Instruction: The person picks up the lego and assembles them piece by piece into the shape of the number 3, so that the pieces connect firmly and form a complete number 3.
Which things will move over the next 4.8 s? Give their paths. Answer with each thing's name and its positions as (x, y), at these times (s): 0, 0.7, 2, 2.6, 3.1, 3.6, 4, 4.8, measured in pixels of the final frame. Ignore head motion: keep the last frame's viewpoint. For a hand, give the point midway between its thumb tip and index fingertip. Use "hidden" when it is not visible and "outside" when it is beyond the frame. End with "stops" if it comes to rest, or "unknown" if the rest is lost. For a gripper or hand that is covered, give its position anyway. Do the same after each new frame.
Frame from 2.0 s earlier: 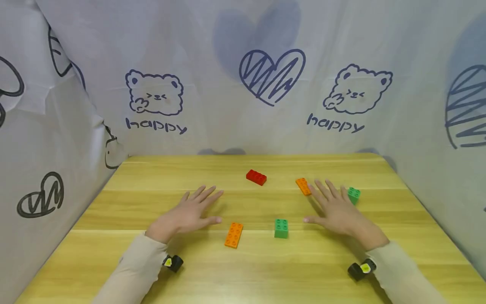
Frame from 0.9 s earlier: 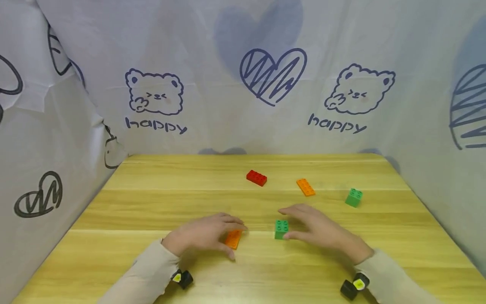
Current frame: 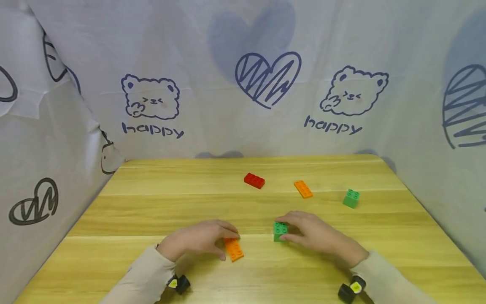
flat orange lego plate: (234, 248) (245, 247) (267, 241) stops
left hand: (232, 243) (241, 241) (261, 237) (260, 238) (261, 238) (260, 238) (258, 238) (255, 230)

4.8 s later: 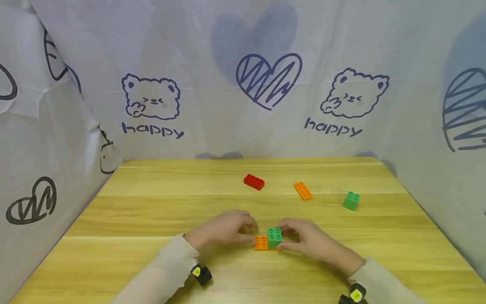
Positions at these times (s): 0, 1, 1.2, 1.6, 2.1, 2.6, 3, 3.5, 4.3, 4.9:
red lego brick: (254, 182) (254, 182) (256, 183) (257, 183) (256, 182) (256, 185) (256, 183) (256, 189) (259, 214) (263, 229)
left hand: (255, 231) (256, 188) (257, 183) (258, 181) (256, 181) (257, 184) (257, 183) (258, 188) (262, 211) (266, 224)

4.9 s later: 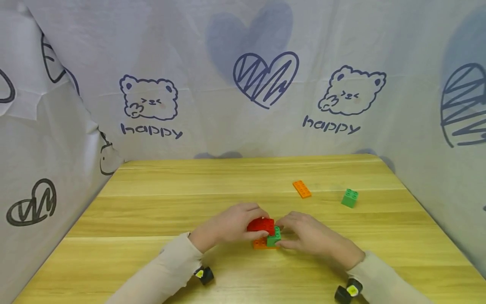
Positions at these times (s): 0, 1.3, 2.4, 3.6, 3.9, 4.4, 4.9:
right hand: (272, 232) (271, 234) (270, 234) (275, 228) (283, 215) (303, 196) (319, 189)

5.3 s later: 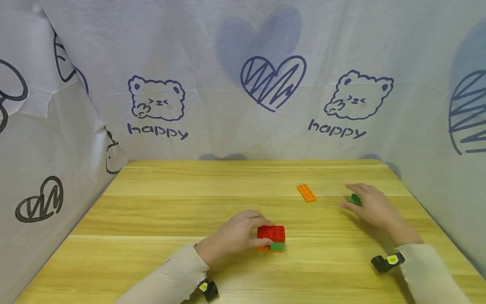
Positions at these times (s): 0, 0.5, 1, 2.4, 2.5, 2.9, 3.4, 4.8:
green square lego brick: (355, 201) (355, 203) (355, 204) (331, 196) (328, 198) (315, 203) (299, 210) (280, 226)
right hand: (336, 192) (343, 195) (346, 199) (323, 192) (320, 194) (308, 199) (293, 206) (275, 222)

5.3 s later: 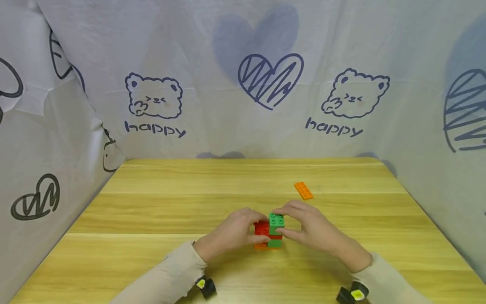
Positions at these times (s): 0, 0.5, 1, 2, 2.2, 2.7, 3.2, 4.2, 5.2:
left hand: (266, 227) (268, 226) (273, 219) (272, 221) stops
right hand: (271, 220) (272, 219) (273, 219) (282, 203) (287, 194) (296, 185) (297, 186) (298, 187) (299, 192)

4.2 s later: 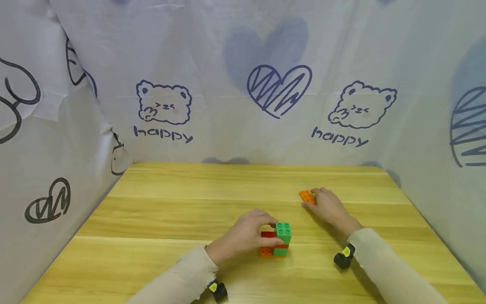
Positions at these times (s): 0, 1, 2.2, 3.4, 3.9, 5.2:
flat orange lego plate: (308, 198) (307, 200) (293, 199) (281, 224) stops
right hand: (303, 194) (304, 199) (290, 199) (279, 222) (278, 223) (277, 226)

